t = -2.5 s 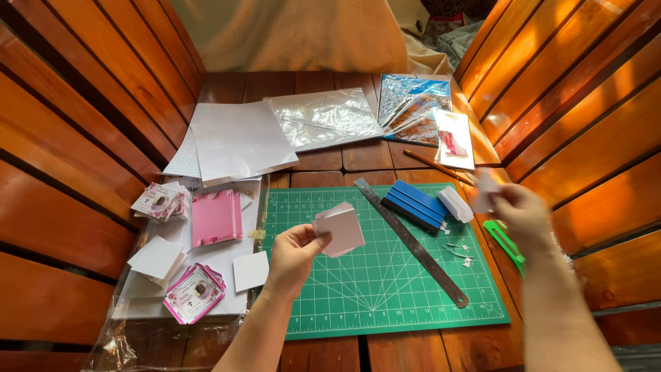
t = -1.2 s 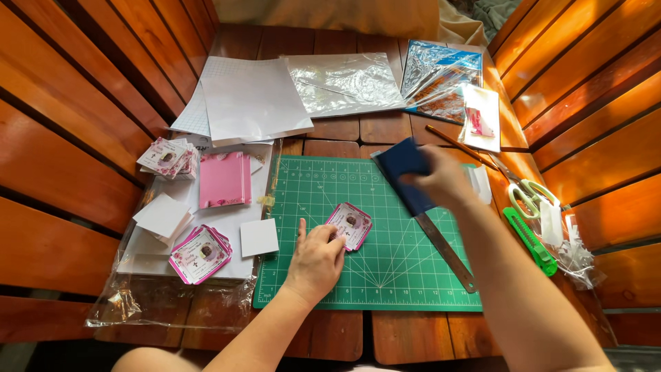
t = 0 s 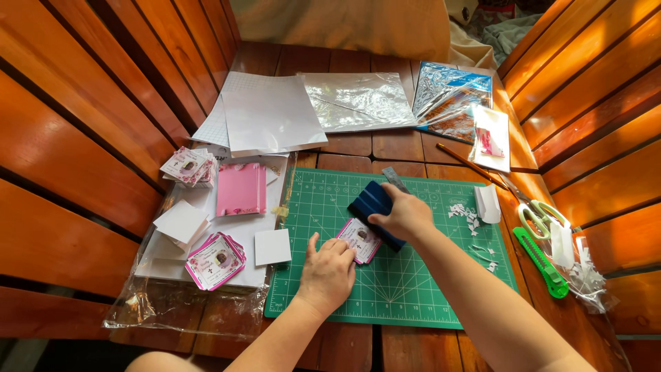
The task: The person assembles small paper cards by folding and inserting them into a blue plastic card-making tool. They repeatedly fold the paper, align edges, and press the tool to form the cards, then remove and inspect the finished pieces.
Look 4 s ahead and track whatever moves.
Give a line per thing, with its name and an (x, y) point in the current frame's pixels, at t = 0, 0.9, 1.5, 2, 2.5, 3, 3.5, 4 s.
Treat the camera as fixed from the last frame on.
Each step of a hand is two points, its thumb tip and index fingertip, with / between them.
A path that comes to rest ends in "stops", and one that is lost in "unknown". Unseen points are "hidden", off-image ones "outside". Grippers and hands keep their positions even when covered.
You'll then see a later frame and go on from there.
small pink-bordered printed card: (359, 241) (357, 243) (353, 247) (356, 244) (355, 244) (355, 254) (356, 241) (355, 243)
blue plastic squeegee: (378, 215) (375, 223) (368, 230) (375, 228) (372, 226) (368, 236) (379, 222) (375, 226)
left hand: (353, 263)/(353, 258) (351, 263)/(354, 253) (346, 258)/(335, 250) (346, 257)/(335, 246) (349, 256)/(349, 247) (350, 257)/(348, 251) (352, 260)/(352, 254) (356, 265)/(354, 259)
right hand: (368, 218)/(381, 185) (365, 228)/(378, 194) (359, 237)/(369, 202) (364, 232)/(377, 197) (362, 231)/(373, 196) (359, 241)/(368, 206) (368, 225)/(383, 192) (363, 234)/(372, 201)

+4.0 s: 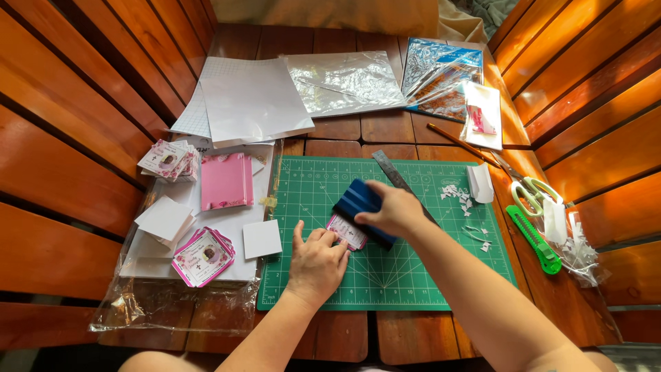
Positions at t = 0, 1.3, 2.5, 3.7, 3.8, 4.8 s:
small pink-bordered printed card: (347, 231) (346, 236) (376, 227) (383, 205) (383, 207) (377, 208)
blue plastic squeegee: (366, 213) (362, 219) (452, 203) stops
left hand: (349, 253)/(347, 247) (347, 248)/(343, 247) (378, 220)/(378, 199) (360, 196)/(366, 194) (363, 195)/(366, 190) (354, 186)/(355, 204)
right hand: (355, 221)/(363, 187) (351, 226)/(361, 188) (392, 188)/(380, 186) (375, 205)/(374, 190) (375, 205)/(373, 191) (368, 208)/(371, 193)

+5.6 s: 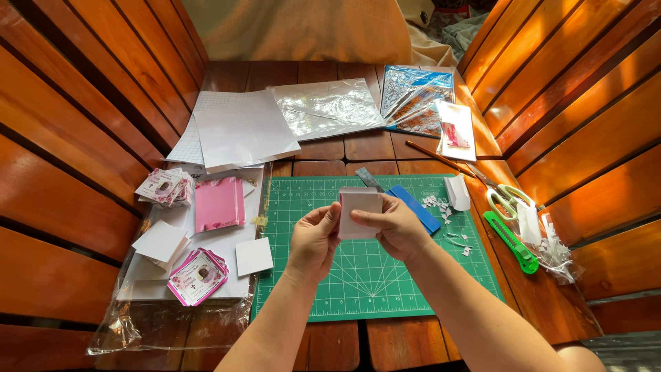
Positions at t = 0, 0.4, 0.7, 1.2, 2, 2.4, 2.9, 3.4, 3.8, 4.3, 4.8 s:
small pink-bordered printed card: (359, 213) (359, 217) (360, 218) (358, 218) (361, 205) (361, 206) (363, 206) (355, 223) (366, 203) (359, 220) (358, 229)
left hand: (334, 203)/(340, 213) (348, 210)/(344, 214) (347, 207)/(344, 216) (342, 205)/(344, 212) (331, 210)/(345, 224) (339, 211)/(346, 220) (348, 219)/(351, 197) (337, 209)/(340, 231) (337, 208)/(347, 214) (338, 217)/(344, 220) (342, 208)/(348, 213)
right hand: (350, 216)/(354, 202) (346, 222)/(352, 208) (348, 223)/(354, 210) (344, 224)/(351, 209) (348, 208)/(355, 198) (347, 206)/(355, 197) (353, 206)/(360, 196) (340, 227)/(347, 214) (366, 193)/(367, 193) (352, 216)/(355, 204) (352, 226)/(361, 217)

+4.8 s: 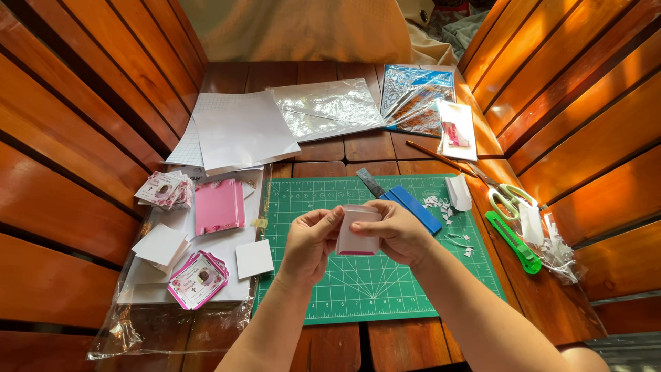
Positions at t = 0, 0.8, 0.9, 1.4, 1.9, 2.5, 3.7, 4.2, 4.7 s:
small pink-bordered printed card: (358, 230) (358, 231) (360, 227) (366, 215) (363, 224) (356, 229) (363, 202) stops
left hand: (342, 209)/(348, 214) (337, 209)/(340, 223) (338, 210)/(341, 224) (344, 224)/(348, 205) (348, 219)/(348, 217) (344, 214)/(345, 222) (339, 204)/(347, 211) (351, 209)/(352, 219) (348, 207)/(348, 210)
right hand: (352, 227)/(361, 218) (350, 228)/(358, 219) (352, 223)/(360, 215) (358, 209)/(368, 204) (352, 222)/(360, 212) (344, 231)/(351, 220) (353, 207)/(357, 203) stops

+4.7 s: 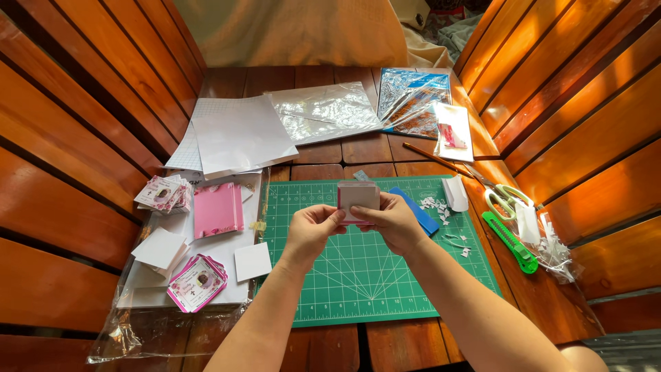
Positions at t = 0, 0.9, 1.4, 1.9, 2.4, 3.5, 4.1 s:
small pink-bordered printed card: (358, 203) (356, 199) (357, 211) (356, 219) (365, 204) (355, 220) (354, 214)
left hand: (345, 209)/(345, 213) (339, 200)/(341, 205) (340, 205)/(347, 208) (336, 205)/(342, 211) (348, 217)/(348, 198) (344, 212)/(341, 218) (343, 200)/(341, 209)
right hand: (350, 207)/(355, 204) (350, 204)/(354, 198) (355, 208)/(353, 197) (348, 222)/(348, 208) (359, 201)/(361, 194) (345, 224)/(346, 211) (342, 217)/(346, 205)

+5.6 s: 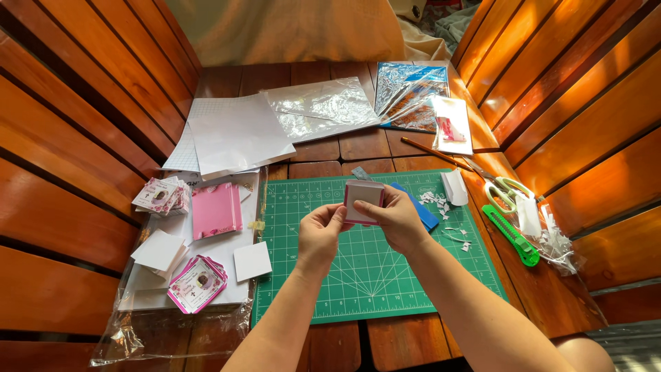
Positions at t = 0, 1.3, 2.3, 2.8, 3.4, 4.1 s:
small pink-bordered printed card: (364, 203) (361, 214) (368, 209) (365, 216) (367, 213) (362, 217)
left hand: (344, 208)/(351, 206) (344, 209)/(352, 204) (350, 212)/(354, 211) (345, 207)/(350, 222) (346, 213)/(352, 212) (348, 208)/(353, 212)

